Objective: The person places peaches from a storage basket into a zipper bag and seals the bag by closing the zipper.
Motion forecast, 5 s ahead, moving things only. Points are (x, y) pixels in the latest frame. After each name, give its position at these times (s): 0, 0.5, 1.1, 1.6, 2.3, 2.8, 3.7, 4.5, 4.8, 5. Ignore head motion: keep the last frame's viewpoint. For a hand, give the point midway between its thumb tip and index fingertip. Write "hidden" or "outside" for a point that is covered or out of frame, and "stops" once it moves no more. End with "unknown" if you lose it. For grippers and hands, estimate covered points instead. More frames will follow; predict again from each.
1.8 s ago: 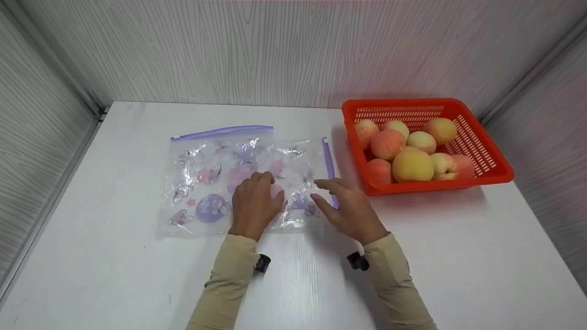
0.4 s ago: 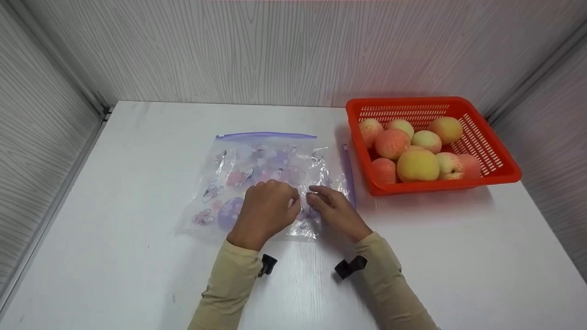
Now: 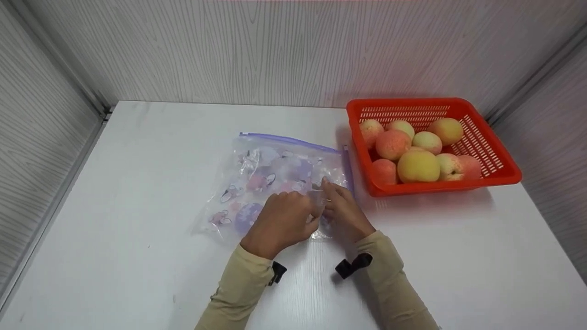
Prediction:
clear printed bag with purple zipper: (271, 186) (277, 182) (273, 174) (267, 177) (255, 182) (256, 183) (258, 188) stops
left hand: (306, 216) (299, 224) (263, 211) (247, 206) (312, 191) (305, 191) (306, 183) (311, 173) (316, 172) (316, 172)
right hand: (314, 178) (325, 173) (332, 171) (325, 181) (318, 179) (320, 175) (323, 174) (320, 172) stops

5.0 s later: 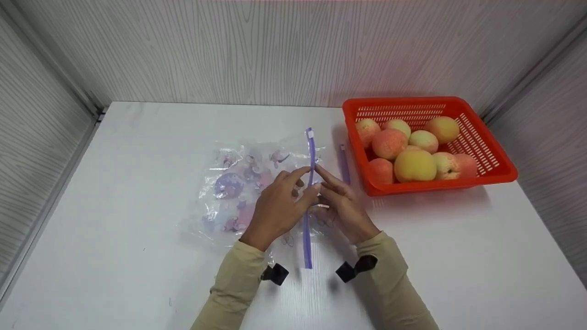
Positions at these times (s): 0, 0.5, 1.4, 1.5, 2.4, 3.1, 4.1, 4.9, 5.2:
clear printed bag with purple zipper: (254, 192) (252, 195) (263, 203) (267, 202) (272, 199) (281, 198) stops
left hand: (312, 172) (307, 172) (299, 179) (295, 178) (231, 176) (266, 177) (266, 167) (275, 173) (277, 172)
right hand: (313, 171) (310, 172) (311, 181) (312, 181) (322, 183) stops

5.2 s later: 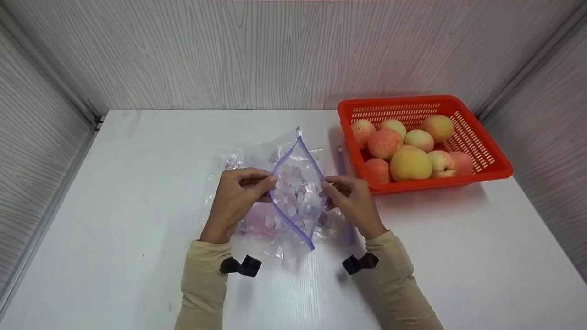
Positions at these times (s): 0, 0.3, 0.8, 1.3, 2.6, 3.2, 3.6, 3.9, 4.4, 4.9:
clear printed bag with purple zipper: (280, 202) (275, 202) (274, 203) (274, 203) (271, 205) (271, 204) (270, 206) stops
large yellow peach: (410, 165) (410, 165) (409, 164) (409, 164) (344, 158) (314, 174) (311, 178) (311, 179) (309, 181) (274, 207)
right hand: (318, 180) (334, 168) (413, 149) (408, 155) (353, 153) (320, 170) stops

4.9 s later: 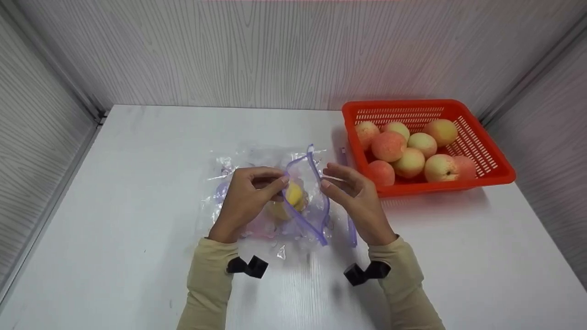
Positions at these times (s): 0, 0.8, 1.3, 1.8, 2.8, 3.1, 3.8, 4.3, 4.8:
clear printed bag with purple zipper: (271, 205) (273, 203) (279, 196) stops
large yellow peach: (287, 201) (287, 201) (274, 206) stops
pinkish-red peach: (388, 147) (388, 147) (388, 147) (388, 147) (385, 146) (384, 147) (391, 137) (358, 149) (339, 159)
left hand: (285, 174) (279, 171) stops
right hand: (321, 171) (319, 194) (321, 184) (363, 155) (383, 137) (380, 140) (388, 129) (359, 144) (340, 155)

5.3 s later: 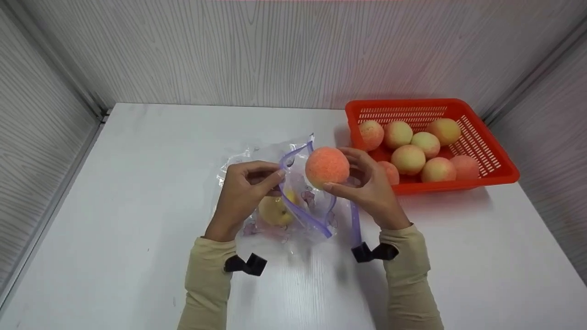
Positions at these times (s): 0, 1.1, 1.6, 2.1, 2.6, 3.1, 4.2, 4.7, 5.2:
clear printed bag with purple zipper: (282, 198) (280, 199) (281, 198) (277, 198) (278, 193) (277, 186) (289, 190) stops
large yellow peach: (278, 207) (278, 207) (278, 207) (278, 207) (265, 208) (261, 200) (260, 208) stops
pinkish-red peach: (327, 169) (318, 195) (318, 195) (313, 197) (299, 192) (292, 180) (296, 195) stops
left hand: (281, 168) (284, 169) (284, 168) (279, 167) (265, 160) (243, 148) (268, 152) (271, 152) (274, 153)
right hand: (327, 164) (332, 168) (338, 191) (327, 192) (322, 179) (325, 163) (343, 168) (416, 106) (397, 144)

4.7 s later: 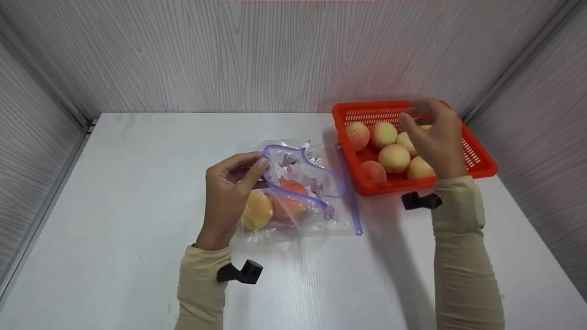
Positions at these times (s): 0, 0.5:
right hand: (398, 107) (383, 144)

